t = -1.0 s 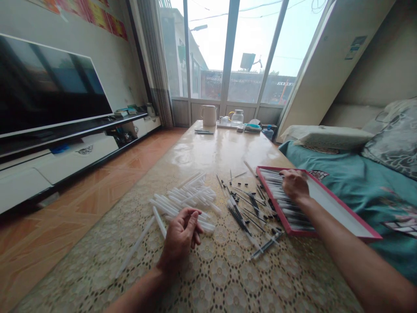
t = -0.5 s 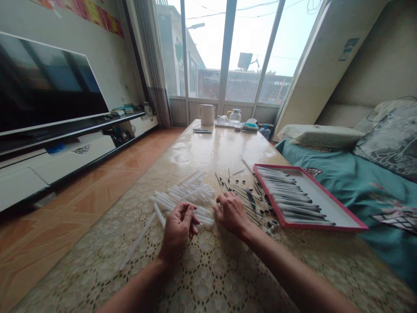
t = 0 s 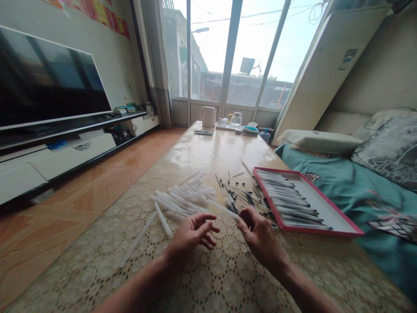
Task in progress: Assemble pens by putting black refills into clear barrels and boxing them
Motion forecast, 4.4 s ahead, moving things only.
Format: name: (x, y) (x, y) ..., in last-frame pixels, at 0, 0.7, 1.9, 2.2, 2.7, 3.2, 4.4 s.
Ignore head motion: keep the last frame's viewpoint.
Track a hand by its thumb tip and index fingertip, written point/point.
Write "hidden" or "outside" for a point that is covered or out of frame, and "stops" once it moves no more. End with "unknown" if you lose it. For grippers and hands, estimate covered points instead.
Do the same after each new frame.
clear pen barrel: (223, 210) (195, 213) (192, 209) (195, 209) (200, 212) (190, 211) (197, 212)
black pen refill: hidden hidden (222, 218) (221, 217) (214, 215) hidden hidden
left hand: (216, 222)/(216, 220) (201, 209)/(205, 214) (194, 208)/(194, 209) (196, 206)/(197, 207) (201, 211)/(204, 212) (194, 210)/(195, 210) (202, 212)/(200, 211)
right hand: (237, 219)/(238, 224) (259, 213)/(257, 213) (232, 223)/(233, 226) (236, 217)/(238, 221) (242, 208)/(234, 212) (240, 207)/(237, 206) (220, 221)/(222, 220)

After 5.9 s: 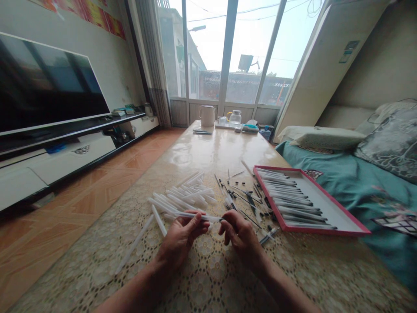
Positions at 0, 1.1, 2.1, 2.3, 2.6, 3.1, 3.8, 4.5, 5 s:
clear pen barrel: (197, 217) (199, 216) (199, 216) (200, 217) (201, 218) (202, 219) (247, 198) (232, 206) (211, 223)
left hand: (204, 215)/(203, 214) (205, 216)/(204, 215) (204, 216)/(204, 216) (205, 217)/(205, 216) (206, 219)/(206, 218) (211, 222)/(211, 215) (230, 204)/(232, 200) (213, 206)/(209, 210) (197, 214)/(193, 216)
right hand: (222, 221)/(222, 226) (223, 223)/(222, 229) (223, 223)/(221, 228) (223, 223)/(222, 230) (223, 222)/(226, 239) (220, 227)/(216, 227) (251, 207)/(249, 205) (238, 216)/(232, 215) (227, 232)/(222, 230)

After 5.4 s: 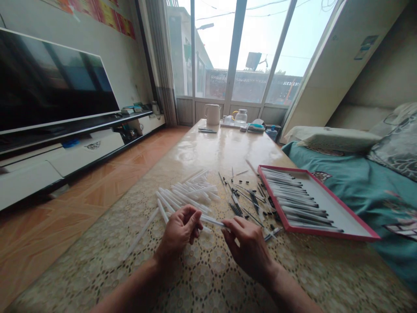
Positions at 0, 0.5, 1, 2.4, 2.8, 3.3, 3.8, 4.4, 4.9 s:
clear pen barrel: (212, 221) (211, 226) (213, 226) (280, 177) hidden hidden hidden hidden hidden
clear pen barrel: hidden hidden hidden hidden (200, 214) (205, 209) (200, 210) (194, 205) (196, 206)
black pen refill: hidden hidden hidden hidden hidden hidden hidden (236, 203) (222, 212)
left hand: (203, 211)/(200, 219) (201, 214)/(199, 231) (203, 215)/(202, 229) (194, 205)/(195, 205) (182, 198)/(183, 202) (196, 206)/(196, 210) (203, 209)/(207, 209) (191, 204)/(195, 203) (192, 203)/(195, 203)
right hand: (226, 229)/(221, 228) (223, 234)/(224, 243) (220, 233)/(220, 247) (280, 179)/(277, 179) (232, 208)/(231, 210) (223, 215)/(221, 217) (239, 209)/(238, 212) (243, 207)/(242, 210) (232, 217)/(231, 219)

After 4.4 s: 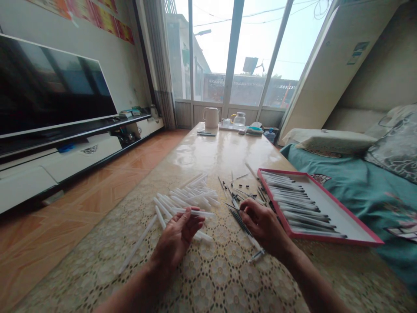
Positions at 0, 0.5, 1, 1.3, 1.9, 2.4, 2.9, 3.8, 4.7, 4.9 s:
clear pen barrel: (194, 212) (195, 213) (198, 215) (197, 216) stops
black pen refill: (237, 209) (223, 219) (219, 215) hidden hidden hidden hidden hidden hidden hidden
left hand: (191, 211)/(195, 210) (192, 210)/(194, 210) (200, 216)/(203, 216) (197, 215)/(201, 213) (202, 217)/(204, 215) (204, 217)/(205, 215) (205, 218)/(207, 217) stops
right hand: (244, 213)/(243, 216) (233, 224)/(233, 227) (247, 205)/(243, 215) (253, 223)/(248, 222) (223, 223)/(224, 221) (223, 222)/(224, 221) (222, 221)/(223, 221) (224, 221)/(226, 237) (223, 221)/(224, 234) (223, 222)/(223, 228)

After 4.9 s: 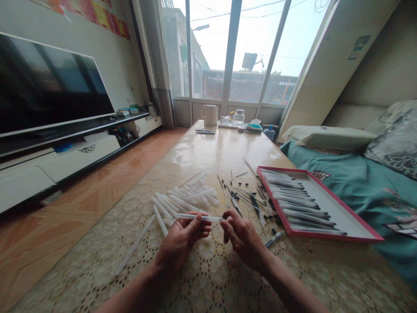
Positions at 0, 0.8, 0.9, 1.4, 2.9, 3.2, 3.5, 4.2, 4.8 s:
clear pen barrel: (198, 217) (198, 217) (198, 217) (199, 219) (251, 195) (243, 197) (221, 213) (211, 223) (212, 226)
left hand: (204, 216)/(207, 217) (204, 216)/(206, 217) (204, 216)/(206, 217) (204, 218)/(207, 219) (235, 203)/(237, 209) (221, 202)/(222, 200) (198, 211)/(194, 209) (202, 214)/(197, 219) (205, 218)/(203, 224)
right hand: (222, 221)/(222, 227) (223, 221)/(222, 226) (223, 222)/(222, 226) (221, 220)/(225, 236) (253, 200)/(248, 204) (247, 207)/(243, 205) (233, 222)/(232, 227) (221, 229)/(225, 233) (219, 229)/(223, 240)

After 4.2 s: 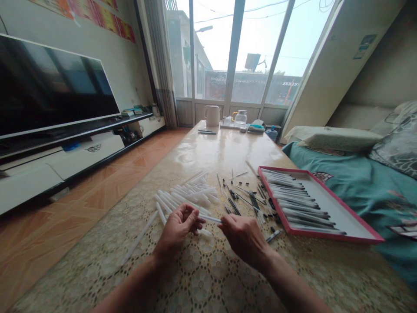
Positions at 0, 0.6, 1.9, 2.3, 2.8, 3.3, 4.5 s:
clear pen barrel: (211, 219) (211, 222) (289, 180) hidden hidden hidden hidden
clear pen barrel: hidden hidden hidden (193, 226) (193, 226) (190, 227) (193, 206)
left hand: (202, 210)/(198, 215) (205, 214)/(203, 220) (196, 207)/(194, 198) (191, 204)/(190, 196) (173, 194)/(171, 190) (174, 194)/(174, 194) (193, 203)/(192, 205)
right hand: (221, 225)/(224, 230) (219, 225)/(222, 236) (297, 182)/(291, 185) (278, 185)/(278, 187) (259, 197)/(258, 197) (212, 234)/(211, 232) (235, 222)/(237, 223)

